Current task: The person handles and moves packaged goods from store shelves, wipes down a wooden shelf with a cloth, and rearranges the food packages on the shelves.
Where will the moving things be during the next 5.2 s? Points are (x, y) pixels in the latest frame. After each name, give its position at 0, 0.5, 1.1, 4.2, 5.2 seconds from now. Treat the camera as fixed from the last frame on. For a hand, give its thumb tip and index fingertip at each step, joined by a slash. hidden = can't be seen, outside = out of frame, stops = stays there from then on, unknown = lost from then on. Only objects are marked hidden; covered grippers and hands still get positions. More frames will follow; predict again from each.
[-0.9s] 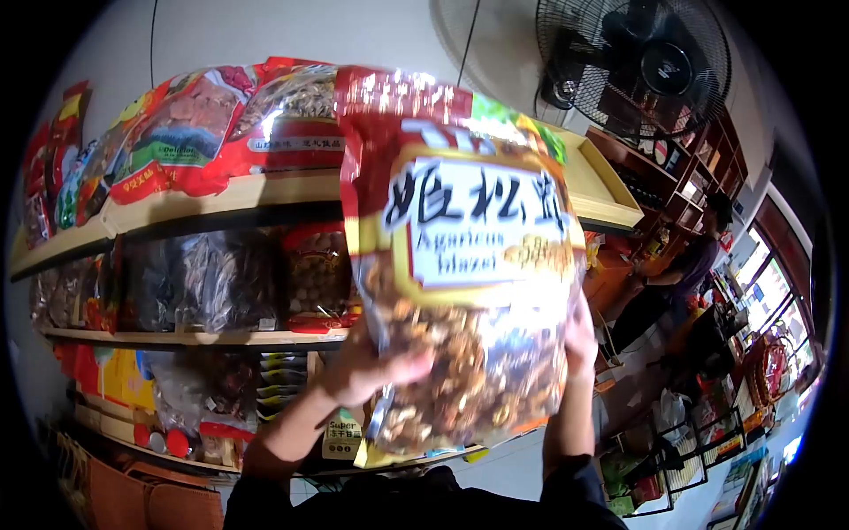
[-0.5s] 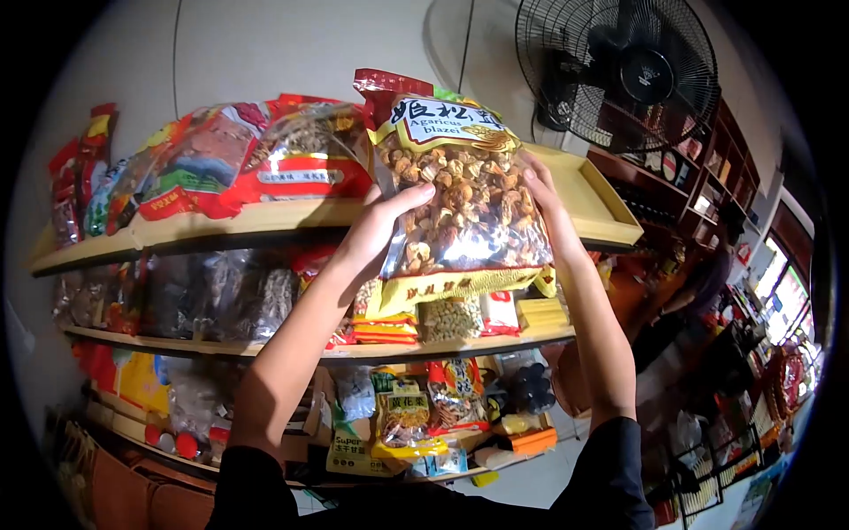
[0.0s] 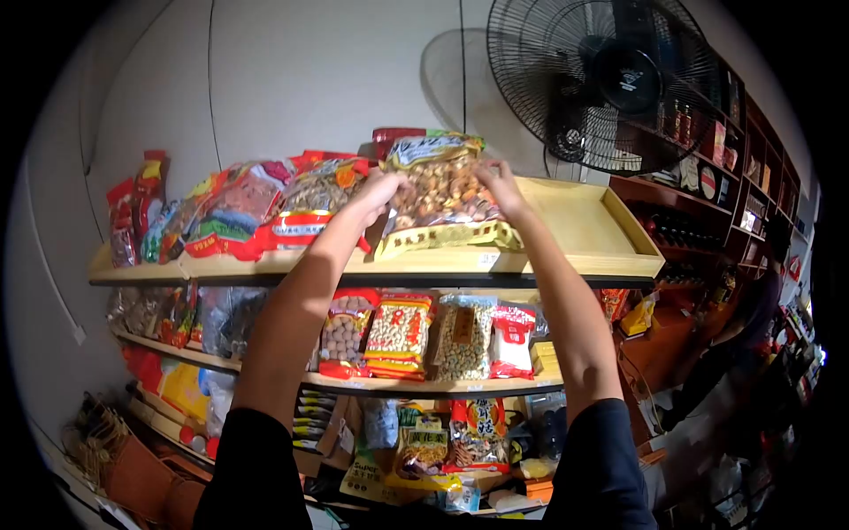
Agaricus blazei mushroom bag: (442, 196) (421, 195) (433, 205) hidden hidden
left hand: (407, 185)/(405, 177) (398, 178)/(380, 166) (454, 206)/(448, 184) unknown
right hand: (474, 165)/(485, 163) (449, 173)/(467, 170) (451, 194)/(463, 189) unknown

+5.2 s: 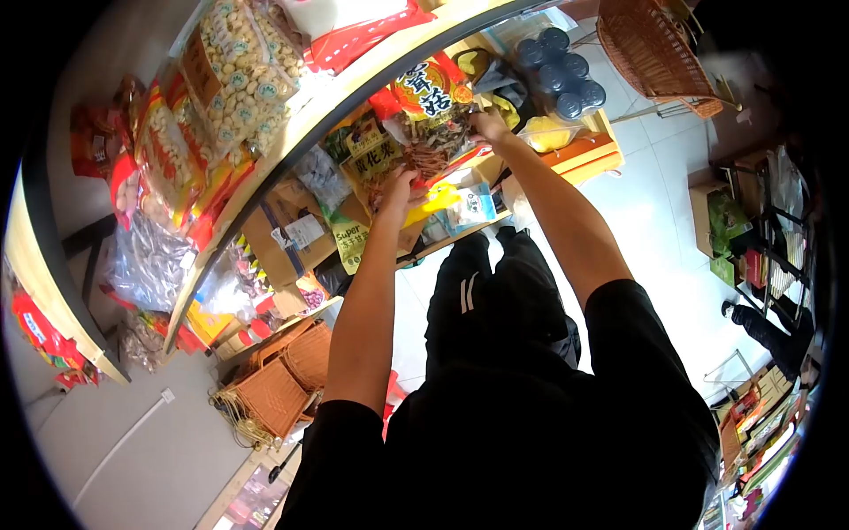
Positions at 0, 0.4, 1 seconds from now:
red-trimmed bag of dried stem mushrooms with orange label: (435, 122) (424, 127) (408, 162)
left hand: (414, 170)/(414, 168) (412, 154)/(395, 157) (369, 174)/(373, 188)
right hand: (467, 117)/(474, 114) (460, 115)/(456, 118) (470, 148)/(460, 149)

